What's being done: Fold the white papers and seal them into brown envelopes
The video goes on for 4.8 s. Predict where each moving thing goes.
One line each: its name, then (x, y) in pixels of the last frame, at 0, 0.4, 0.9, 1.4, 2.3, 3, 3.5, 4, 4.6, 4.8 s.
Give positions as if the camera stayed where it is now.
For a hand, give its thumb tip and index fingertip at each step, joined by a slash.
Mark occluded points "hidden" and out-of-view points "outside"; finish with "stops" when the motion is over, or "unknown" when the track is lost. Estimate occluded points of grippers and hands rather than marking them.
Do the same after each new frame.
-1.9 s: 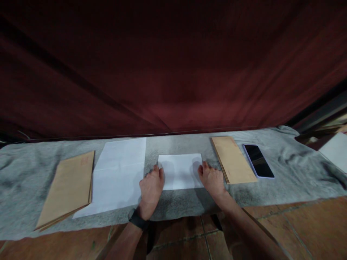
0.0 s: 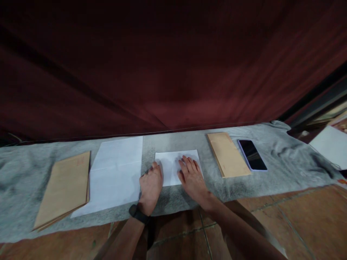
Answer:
left hand: (157, 169)/(155, 166) (157, 168)/(154, 168) (177, 170)/(175, 159) (177, 170)/(177, 159) (172, 170)/(167, 159) (181, 167)/(175, 155) (177, 168)/(174, 157) (169, 171)/(163, 159) (177, 177)/(175, 163) (174, 177)/(172, 164)
right hand: (180, 173)/(179, 162) (177, 177)/(176, 165) (178, 177)/(177, 167) (185, 174)/(184, 162) (183, 167)/(185, 156) (191, 164)/(193, 154) (181, 165)/(181, 156) (190, 165)/(191, 155) (183, 174)/(182, 161) (184, 175)/(183, 162)

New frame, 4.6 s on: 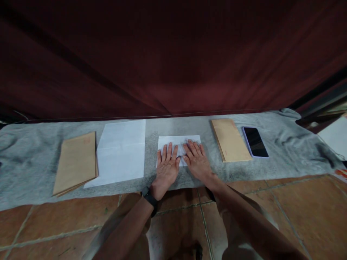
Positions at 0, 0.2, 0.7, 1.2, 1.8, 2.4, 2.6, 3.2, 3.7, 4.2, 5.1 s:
folded white paper: (179, 151) (179, 151) (179, 151) (179, 150) (184, 141) (184, 149) (185, 153) stops
left hand: (178, 159)/(176, 147) (175, 159)/(174, 147) (163, 154)/(160, 144) (163, 152)/(157, 140) (158, 142)/(151, 135) (178, 154)/(173, 148) (174, 158)/(171, 150) (174, 157)/(171, 147) (174, 158)/(169, 147) (179, 149)/(178, 137) (183, 163)/(182, 150)
right hand: (184, 156)/(184, 145) (185, 157)/(185, 146) (199, 147)/(202, 137) (197, 148)/(200, 140) (200, 144)/(198, 143) (200, 152)/(195, 151) (203, 151)/(199, 151) (200, 157)/(198, 146) (187, 157)/(185, 147) (183, 147)/(181, 138) (186, 160)/(184, 149)

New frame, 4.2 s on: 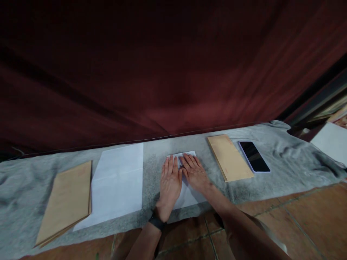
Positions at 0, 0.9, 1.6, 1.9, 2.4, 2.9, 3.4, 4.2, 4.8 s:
left hand: (179, 171)/(176, 159) (184, 187)/(182, 172) (161, 199)/(177, 188) (164, 203)/(178, 194) (171, 205)/(179, 193) (170, 204)/(179, 192) (170, 197)/(178, 192) (172, 184)/(170, 193) (171, 178)/(169, 181)
right hand: (183, 169)/(180, 159) (188, 184)/(184, 171) (208, 182)/(197, 171) (212, 196)/(198, 184) (211, 198)/(198, 184) (208, 202)/(198, 184) (208, 193)/(198, 187) (202, 178)/(204, 184) (200, 172)/(202, 177)

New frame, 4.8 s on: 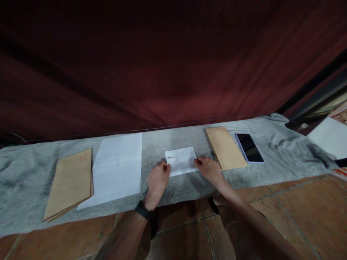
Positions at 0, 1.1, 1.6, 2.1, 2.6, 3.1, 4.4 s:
left hand: (168, 166)/(167, 169) (166, 164)/(168, 169) (166, 163)/(168, 167) (165, 163)/(165, 165) (165, 163)/(166, 165) (165, 162)/(165, 165) (173, 168)/(169, 156)
right hand: (196, 161)/(199, 166) (194, 155)/(197, 159) (193, 154)/(197, 156) (193, 154)/(197, 154) (194, 154)/(197, 154) (176, 167)/(175, 156) (190, 163)/(190, 151)

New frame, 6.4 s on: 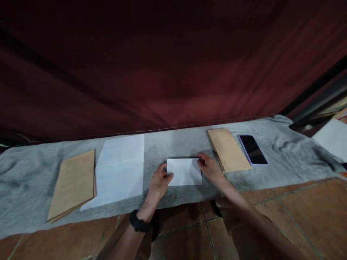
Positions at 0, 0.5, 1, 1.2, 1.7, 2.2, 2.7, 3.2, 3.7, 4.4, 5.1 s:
brown envelope: (74, 181) (74, 181) (74, 181) (74, 181) (74, 181) (72, 180) (118, 166) (164, 151) (162, 151) (149, 156) (142, 154)
left hand: (174, 175)/(170, 165) (172, 178)/(168, 164) (190, 179)/(183, 163) (187, 179)/(180, 163) (139, 170)/(129, 159) (75, 195)/(52, 201) unknown
right hand: (200, 161)/(195, 156) (180, 181)/(177, 168) (186, 178)/(181, 166) (190, 176)/(186, 164) (193, 174)/(191, 161) (194, 173)/(191, 162) (195, 170)/(192, 157) (186, 161)/(182, 160) (177, 161)/(177, 160) (178, 165)/(173, 167) (170, 169)/(166, 170)

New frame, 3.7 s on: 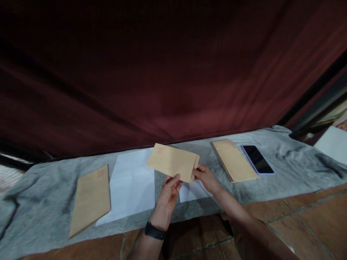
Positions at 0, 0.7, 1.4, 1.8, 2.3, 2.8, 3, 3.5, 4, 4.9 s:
brown envelope: (173, 162) (164, 167) (158, 165) (159, 165) (164, 164) (165, 165) (167, 165) (171, 171) (168, 176) (194, 185)
left hand: (179, 175)/(175, 173) (140, 172)/(153, 151) (143, 173)/(153, 148) (148, 167)/(155, 151) (159, 168)/(161, 151) (162, 169)/(163, 151) (157, 170)/(162, 150) (132, 169)/(149, 152) (136, 175)/(151, 148) (166, 161)/(177, 153)
right hand: (188, 171)/(187, 171) (189, 175)/(184, 178) (183, 178)/(178, 180) (189, 173)/(193, 176) (194, 172)/(194, 172) (193, 165)/(183, 170) (194, 165)/(182, 172) (193, 172)/(186, 176) (190, 176)/(183, 180) unknown

